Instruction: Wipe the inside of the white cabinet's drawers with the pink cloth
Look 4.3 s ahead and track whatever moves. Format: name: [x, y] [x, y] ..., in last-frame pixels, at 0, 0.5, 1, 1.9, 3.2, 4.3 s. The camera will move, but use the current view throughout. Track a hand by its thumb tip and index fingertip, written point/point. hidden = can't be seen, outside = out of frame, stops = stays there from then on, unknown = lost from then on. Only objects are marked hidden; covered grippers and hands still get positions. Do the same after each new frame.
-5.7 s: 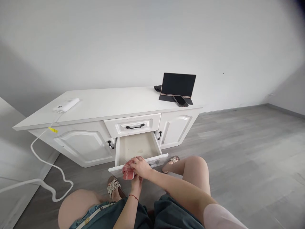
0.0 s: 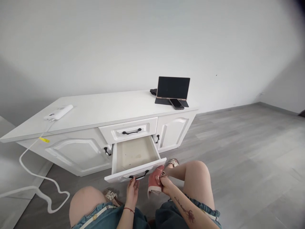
pink cloth: [155, 180] [148, 188] [135, 179] [141, 177] [126, 171] [167, 160]
right hand: [154, 176]/[156, 176] [150, 186]/[148, 174] [138, 186]/[138, 175] [146, 180]/[144, 177] [132, 173]/[130, 169] [169, 156]/[168, 156]

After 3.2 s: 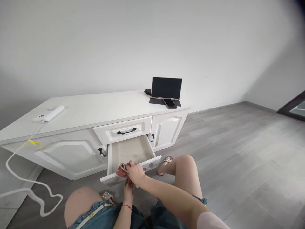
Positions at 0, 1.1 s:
pink cloth: [122, 170] [162, 157]
right hand: [128, 172]/[126, 169] [163, 154]/[163, 154]

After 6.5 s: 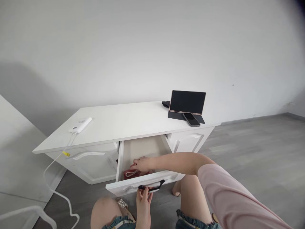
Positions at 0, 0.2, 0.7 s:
pink cloth: [139, 166] [132, 169] [130, 160]

